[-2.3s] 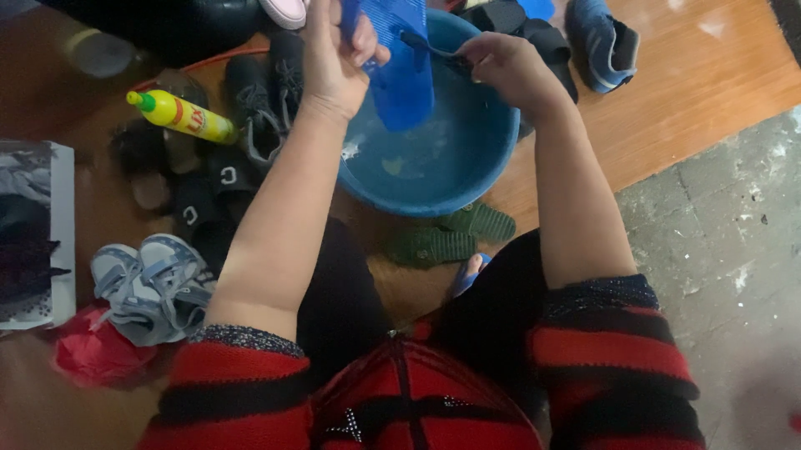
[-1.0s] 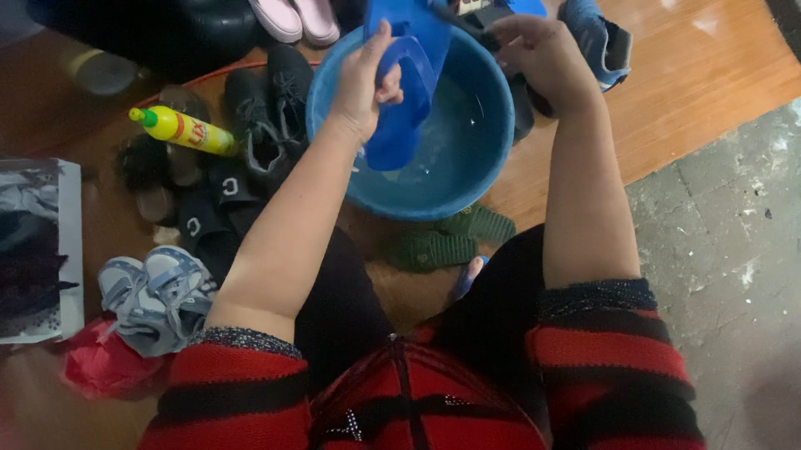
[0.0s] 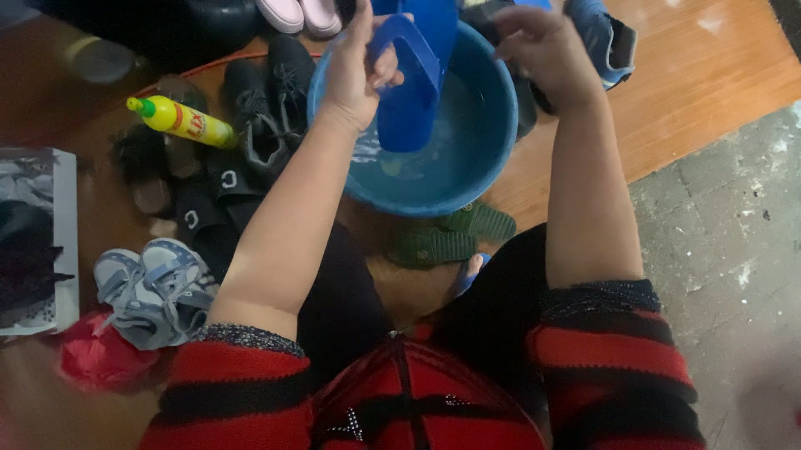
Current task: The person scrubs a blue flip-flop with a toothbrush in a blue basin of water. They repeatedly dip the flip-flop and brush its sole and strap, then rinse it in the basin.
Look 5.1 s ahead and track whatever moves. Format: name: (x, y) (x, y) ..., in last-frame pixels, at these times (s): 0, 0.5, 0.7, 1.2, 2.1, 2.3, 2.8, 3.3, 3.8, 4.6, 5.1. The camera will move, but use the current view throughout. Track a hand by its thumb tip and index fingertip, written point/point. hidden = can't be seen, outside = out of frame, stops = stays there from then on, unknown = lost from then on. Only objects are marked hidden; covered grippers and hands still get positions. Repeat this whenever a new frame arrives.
blue flip-flop: (412, 60) (404, 59) (403, 54) (408, 56) (394, 48) (395, 50) (396, 54) (393, 51) (390, 46) (397, 46) (377, 28)
dark toothbrush: (488, 34) (477, 35) (458, 80) (461, 77) (438, 72) (425, 60) (440, 121) (442, 58) (483, 94) (466, 67) (457, 28)
left hand: (362, 13)/(400, 26) (363, 16)/(397, 21) (361, 12)/(397, 21) (365, 14)/(407, 20) (364, 9)/(379, 32) (366, 8)/(381, 31) (351, 3)/(364, 35) (364, 7)/(375, 44) (346, 4)/(361, 19) (363, 11)/(384, 4) (360, 15)/(365, 14)
right hand: (500, 50)/(489, 26) (492, 64)/(481, 34) (485, 85)/(460, 79) (483, 79)/(458, 72) (468, 87)/(447, 69) (451, 78)/(435, 57) (461, 114)/(443, 110) (463, 84)/(449, 57) (498, 101)/(480, 85) (490, 65)/(469, 60) (479, 53)/(463, 34)

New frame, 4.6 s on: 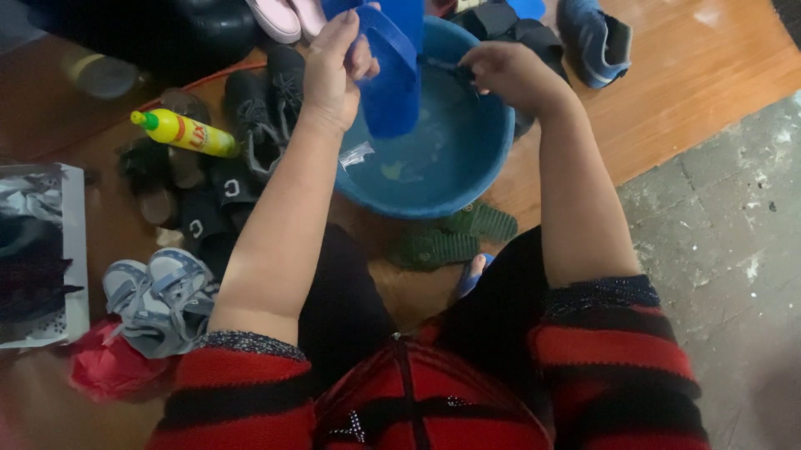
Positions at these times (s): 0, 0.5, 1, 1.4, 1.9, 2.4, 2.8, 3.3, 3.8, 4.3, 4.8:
blue flip-flop: (388, 53) (368, 36) (367, 26) (370, 22) (364, 24) (372, 39) (361, 35) (343, 35) (350, 38) (360, 49) (354, 47)
dark toothbrush: (458, 70) (446, 32) (449, 15) (396, 32) (390, 41) (424, 45) (448, 64) (438, 68) (448, 88) (383, 79) (396, 72)
left hand: (354, 20)/(374, 13) (351, 24)/(357, 23) (371, 39)/(364, 34) (379, 43)/(375, 40) (375, 48)/(361, 41) (350, 52)/(349, 36) (331, 52)/(320, 47) (306, 52)/(302, 33) (315, 47)/(320, 36) (363, 60)/(361, 63) (346, 59)/(345, 49)
right hand: (481, 68)/(461, 64) (469, 56)/(453, 39) (470, 29)/(447, 10) (415, 61)/(409, 37) (409, 81)/(401, 51) (432, 80)/(433, 61) (445, 92)/(440, 77) (432, 97)/(424, 86) (444, 104)/(435, 109) (387, 112)/(381, 104) (398, 109)/(396, 97)

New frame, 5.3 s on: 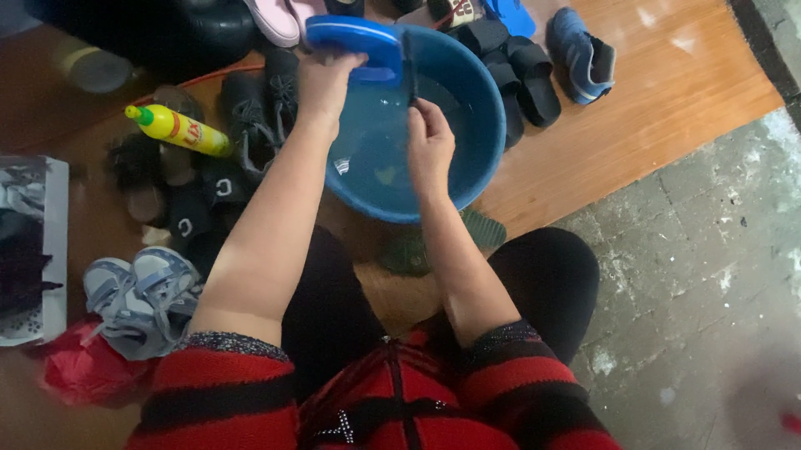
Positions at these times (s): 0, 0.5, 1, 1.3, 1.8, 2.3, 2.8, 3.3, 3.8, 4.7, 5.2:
blue flip-flop: (359, 44) (367, 40) (371, 46) (371, 45) (368, 44) (363, 44) (355, 44) (349, 44) (386, 87) (396, 90) (391, 103)
dark toothbrush: (412, 82) (410, 75) (404, 76) (400, 77) (417, 80) (424, 108) (423, 100) (427, 119) (429, 83) (449, 74) (445, 70)
left hand: (361, 58)/(329, 44) (369, 51)/(370, 46) (375, 63)/(376, 68) (377, 61)/(373, 68) (370, 58)/(370, 65) (340, 43)/(346, 41) (325, 49)/(328, 45) (326, 45)/(340, 49) (377, 97)/(372, 105) (388, 69)/(380, 89) (379, 99)/(384, 107)
right hand: (414, 112)/(405, 106) (414, 106)/(409, 98) (410, 110)/(405, 100) (409, 106)/(406, 96) (422, 108)/(420, 96) (423, 124)/(413, 126) (418, 117)/(407, 117) (426, 127)/(416, 129) (460, 94)/(446, 84) (476, 79)/(460, 75) (472, 78)/(458, 72)

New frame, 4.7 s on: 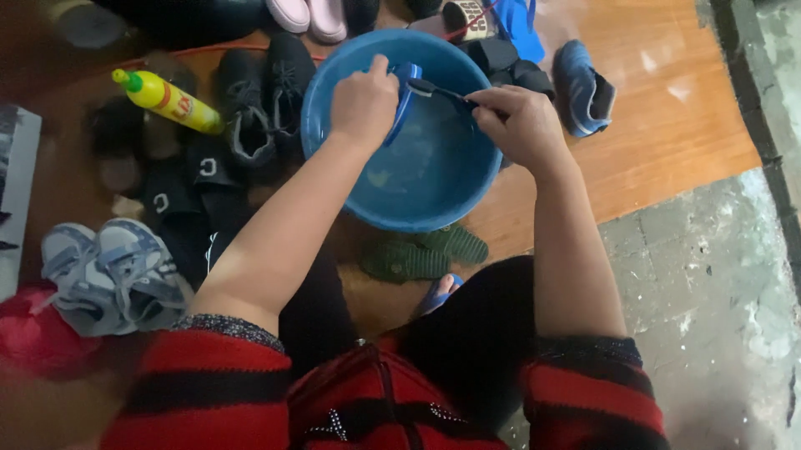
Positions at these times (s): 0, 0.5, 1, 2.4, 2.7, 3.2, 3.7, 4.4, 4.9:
blue flip-flop: (400, 103) (393, 115) (395, 107) (387, 122) (395, 119) (418, 147) (389, 135) (395, 131) (399, 115)
dark toothbrush: (456, 98) (452, 93) (441, 100) (435, 133) (442, 114) (463, 108) (460, 90) (449, 113) (448, 116)
left hand: (395, 80)/(384, 100) (382, 109)/(386, 117) (395, 96)/(386, 116) (375, 149)/(372, 131) (381, 150)/(381, 132) (401, 177)/(395, 163) (378, 139)/(378, 126) (391, 138)/(387, 118) (382, 128)/(384, 114)
right hand: (481, 107)/(466, 100) (478, 106)/(465, 96) (470, 107)/(457, 97) (455, 135)/(446, 136) (463, 121)/(455, 125) (477, 119)/(470, 121) (483, 106)/(472, 104) (468, 120)/(459, 120) (470, 131)/(459, 128)

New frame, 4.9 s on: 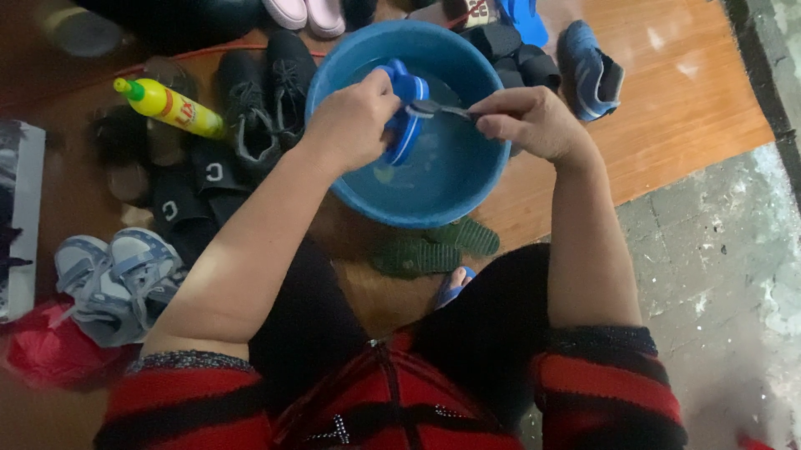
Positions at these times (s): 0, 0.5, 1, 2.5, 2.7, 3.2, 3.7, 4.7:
blue flip-flop: (407, 112) (416, 109) (429, 128) (408, 150) (406, 150) (403, 147) (398, 148) (417, 131)
dark toothbrush: (458, 111) (465, 99) (480, 101) (456, 121) (451, 149) (457, 121) (449, 118) (465, 103)
left hand: (390, 127)/(392, 112) (398, 131)/(399, 123) (413, 154)/(413, 146) (389, 151)/(387, 148) (391, 156)/(382, 151) (397, 152)/(393, 138) (392, 154)/(383, 136) (398, 136)/(392, 141)
right hand: (481, 127)/(469, 124) (487, 110)/(475, 115) (500, 119)/(487, 118) (475, 129)/(472, 127) (464, 152)/(462, 150) (481, 133)/(472, 131) (474, 124)/(464, 118) (487, 114)/(479, 118)

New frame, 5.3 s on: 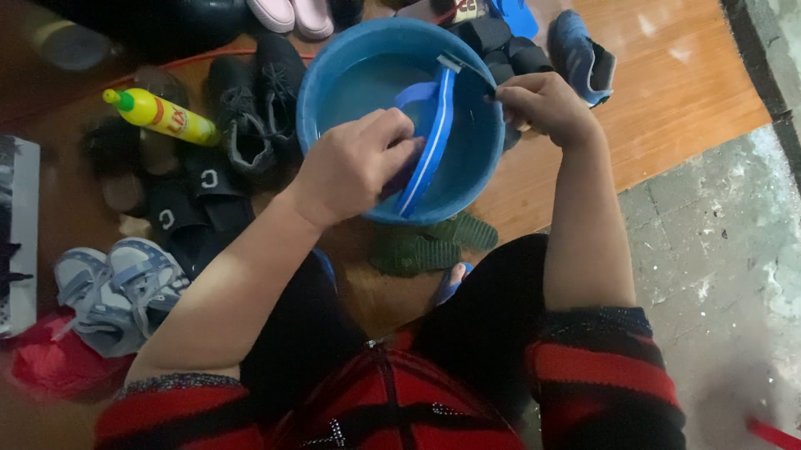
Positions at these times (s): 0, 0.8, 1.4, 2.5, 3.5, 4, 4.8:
blue flip-flop: (429, 138) (397, 107) (359, 69) (394, 118) (392, 122) (400, 101) (399, 102)
dark toothbrush: (481, 79) (480, 121) (475, 123) (454, 97) (454, 135) (464, 128) (467, 84)
left hand: (415, 148)/(412, 144) (392, 117)/(371, 90) (361, 79)/(363, 67) (394, 92)/(392, 114) (398, 91)/(392, 115) (400, 85)/(396, 104) (398, 72)/(398, 95)
right hand: (497, 94)/(495, 110) (489, 121)/(492, 143) (496, 130)/(490, 131) (478, 106)/(467, 95) (474, 129)/(459, 125) (486, 126)/(472, 120) (488, 95)/(478, 85)

